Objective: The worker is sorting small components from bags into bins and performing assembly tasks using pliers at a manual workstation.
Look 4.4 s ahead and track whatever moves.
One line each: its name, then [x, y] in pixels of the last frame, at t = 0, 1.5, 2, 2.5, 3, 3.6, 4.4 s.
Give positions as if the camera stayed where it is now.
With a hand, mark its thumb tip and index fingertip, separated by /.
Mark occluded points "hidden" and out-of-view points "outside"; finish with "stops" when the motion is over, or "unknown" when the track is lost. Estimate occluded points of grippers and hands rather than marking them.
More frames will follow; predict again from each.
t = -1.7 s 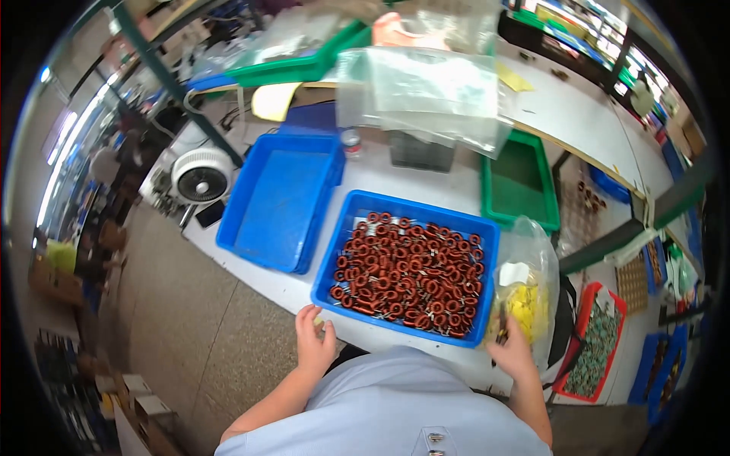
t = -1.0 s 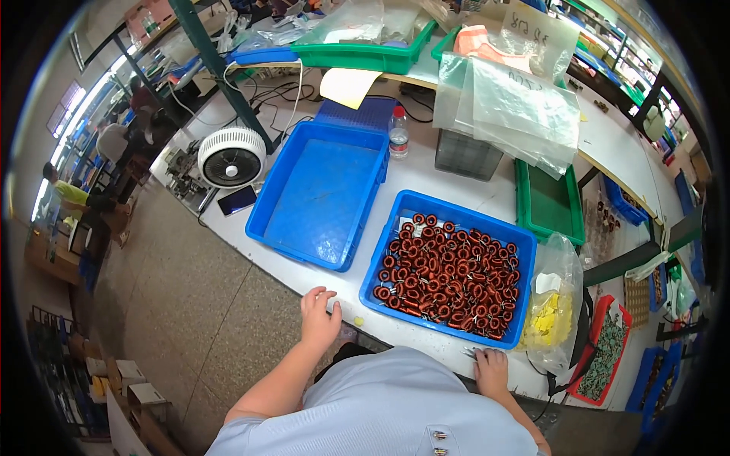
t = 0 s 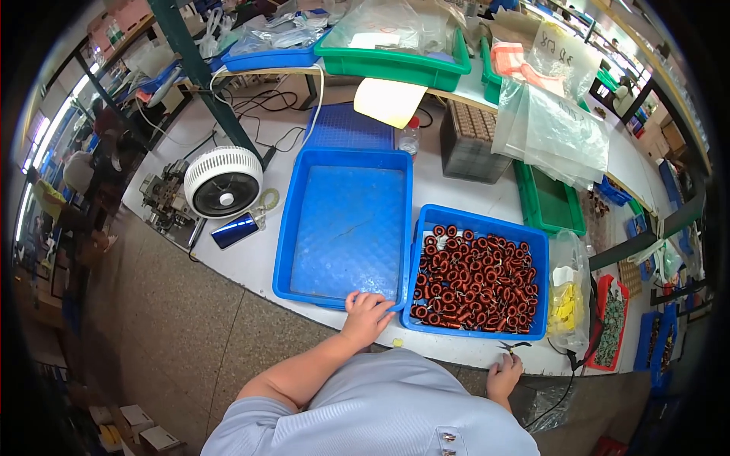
red plastic stool with cushion: hidden [394, 446] [374, 444] [420, 418] [411, 395] [399, 366] hidden
left hand: [400, 314]/[402, 303] [433, 307]/[443, 299] [427, 305]/[436, 301] [434, 322]/[446, 314] [440, 330]/[448, 318] [469, 317]/[472, 305] [456, 318]/[460, 305]
right hand: [507, 365]/[513, 355] [374, 445]/[374, 447] [358, 447]/[361, 446] [397, 418]/[394, 415] [481, 372]/[487, 365] [409, 380]/[405, 371] [432, 338]/[421, 333]

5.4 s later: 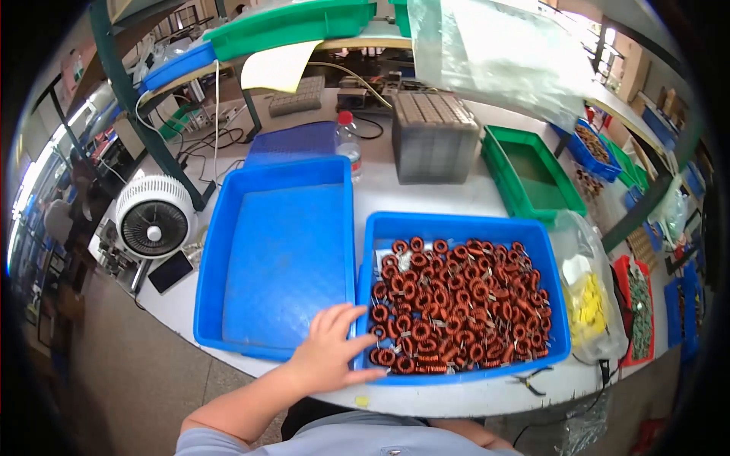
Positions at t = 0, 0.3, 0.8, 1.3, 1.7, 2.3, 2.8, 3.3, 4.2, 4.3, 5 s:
blue bin of copper coils: [462, 299] [463, 297] [465, 292] [465, 284] [468, 289] [480, 288] [496, 282] [505, 285] [501, 289] [501, 290] [494, 293]
white desk fan: [154, 219] [154, 219] [154, 219] [154, 219] [154, 219] [154, 219] [154, 219] [163, 217] [161, 211] [163, 210] [169, 214]
left hand: [392, 369]/[378, 342] [386, 386]/[376, 358] [379, 369]/[370, 361] [384, 365]/[373, 359] [382, 375]/[375, 362] [331, 356]/[324, 343] [147, 237]/[134, 247] [148, 224]/[140, 227] [137, 209]/[138, 212] [137, 209]/[138, 212] [154, 246]/[145, 245]
right hand: [415, 333]/[387, 327] [426, 343]/[399, 336] [409, 422]/[402, 417] [571, 334]/[576, 330] [568, 341]/[568, 330] [573, 339]/[567, 331] [583, 337]/[577, 328] [588, 322]/[597, 305] [589, 341]/[576, 329] [588, 342]/[575, 329] [586, 346]/[573, 332]

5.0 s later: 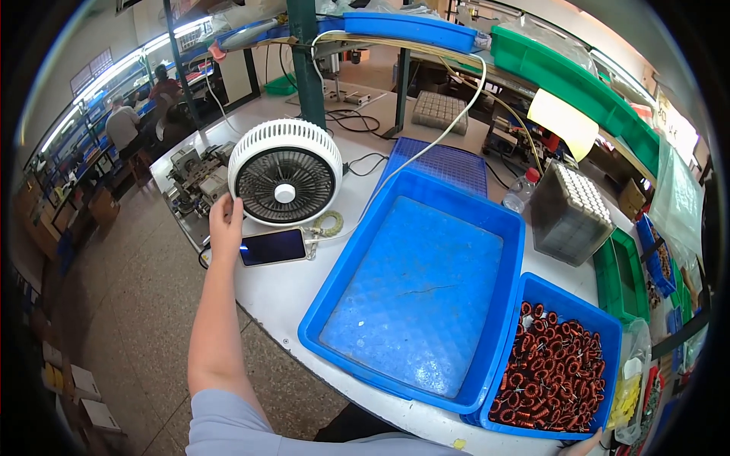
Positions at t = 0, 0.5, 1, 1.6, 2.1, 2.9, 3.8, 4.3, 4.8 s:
pliers with black and yellow handles: [568, 443] [568, 443] [568, 443] [568, 443] [568, 443] [568, 443] [571, 447] [569, 452] [621, 428]
smartphone: [273, 247] [278, 248] [297, 246] [291, 245] stops
left hand: [250, 203]/[235, 195] [278, 248]/[263, 235] [295, 242]/[277, 232] [251, 179]/[240, 176] [260, 177]/[245, 178] [240, 186]/[233, 185] [509, 442]/[526, 433] [516, 440]/[531, 428] [519, 442]/[535, 431]
right hand: [613, 429]/[606, 415] [610, 426]/[606, 414] [610, 422]/[607, 411] [626, 425]/[626, 413] [615, 428]/[615, 415] [610, 426]/[606, 415] [565, 453]/[586, 442] outside [610, 435]/[617, 428]

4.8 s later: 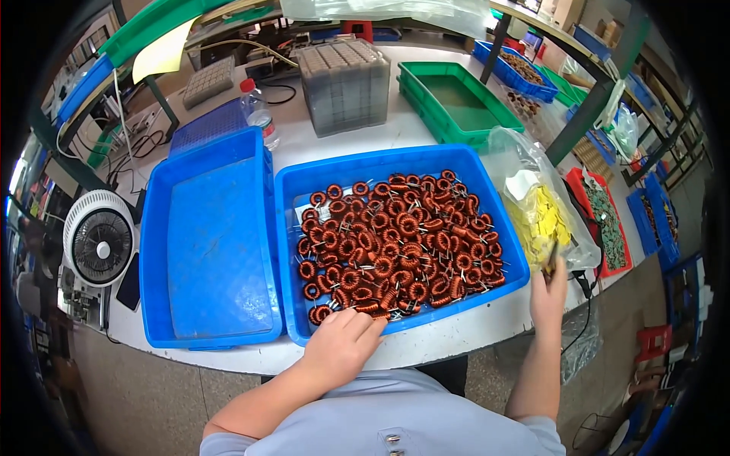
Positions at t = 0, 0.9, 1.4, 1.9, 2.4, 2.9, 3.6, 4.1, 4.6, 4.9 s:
pliers with black and yellow handles: [551, 263] [519, 273] [522, 281] [563, 278] [547, 218] [554, 216] [452, 268] [409, 281] [403, 291] [402, 292]
blue bin of copper coils: [399, 242] [397, 255] [397, 258] [399, 265] stops
copper wire coil: hidden hidden hidden hidden [370, 288] [357, 288] [359, 293] [358, 295] [358, 305] [358, 307]
yellow square base plate: hidden hidden hidden hidden hidden [546, 189] [418, 265] [373, 281] [369, 287] [369, 289]
left hand: [390, 337]/[397, 320] [376, 354]/[379, 341] [364, 344]/[366, 331] [382, 308]/[379, 292] [378, 302]/[374, 288] [367, 293]/[368, 265] [372, 311]/[377, 277] [373, 312]/[374, 281] [373, 320]/[373, 292] [373, 322]/[375, 294]
right hand: [546, 272]/[551, 260] [524, 278]/[530, 278] [521, 286]/[528, 281] [558, 282]/[563, 271] [556, 230]/[562, 226] [559, 225]/[566, 221] [447, 272]/[445, 263] [412, 289]/[413, 277] [395, 299]/[415, 276] [394, 300]/[415, 279]

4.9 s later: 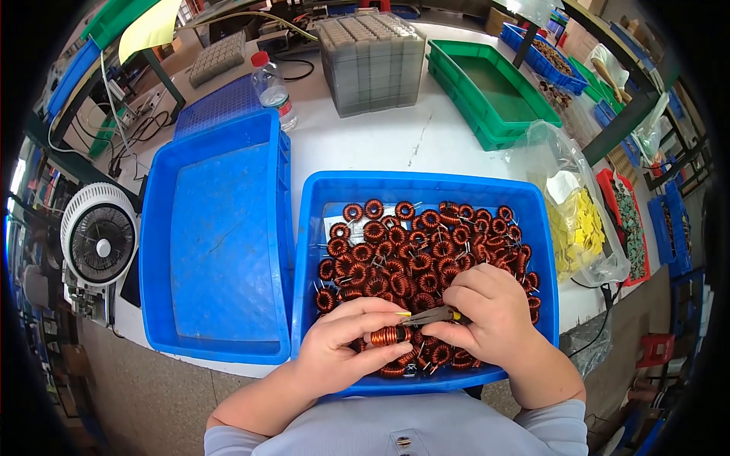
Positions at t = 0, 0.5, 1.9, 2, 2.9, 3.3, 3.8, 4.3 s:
pliers with black and yellow handles: [439, 316] [438, 314] [441, 332] [442, 332] [457, 286] [469, 290] [463, 295] [460, 309]
yellow square base plate: [403, 313] [403, 311] [402, 323] [402, 323] [406, 301] [427, 298] [421, 311] [416, 314]
left hand: [406, 352]/[410, 321] [410, 348]/[413, 316] [412, 357]/[416, 329] [412, 356]/[416, 328] [413, 341]/[417, 306] [420, 347]/[427, 315] [418, 346]/[420, 317] [420, 344]/[421, 317]
right hand: [432, 328]/[458, 302] [432, 327]/[457, 303] [433, 338]/[462, 319] [433, 338]/[462, 318] [430, 316]/[426, 302] [444, 304]/[444, 290] [439, 318]/[435, 303] [438, 325]/[434, 315]

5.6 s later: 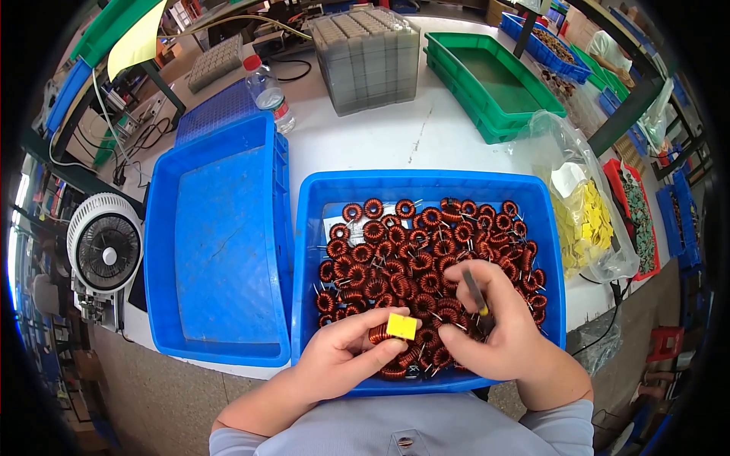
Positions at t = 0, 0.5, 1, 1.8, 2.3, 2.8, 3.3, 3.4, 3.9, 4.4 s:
pliers with black and yellow handles: [477, 296] [418, 320] [410, 321] [455, 345] [469, 301] [421, 324] [419, 329] [419, 328] [419, 330] [423, 316]
copper wire coil: [386, 334] [372, 327] [368, 326] [392, 354] [381, 331] [379, 329] [380, 333] stops
yellow square base plate: [401, 326] [390, 313] [380, 316] [412, 352] [388, 318] [390, 313] [391, 318] [391, 317] [391, 321] [392, 328]
left hand: [409, 350]/[414, 318] [390, 343]/[392, 308] [385, 341]/[390, 309] [406, 367]/[415, 338] [402, 341]/[401, 306] [395, 341]/[400, 309] [401, 344]/[402, 313] stops
right hand: [458, 323]/[445, 285] [455, 340]/[431, 311] [442, 338]/[423, 303] [417, 370]/[410, 342] [446, 337]/[440, 293] [429, 332]/[432, 312] [424, 336]/[432, 322] [423, 336]/[431, 322] [424, 333]/[438, 316] [429, 323]/[442, 305]

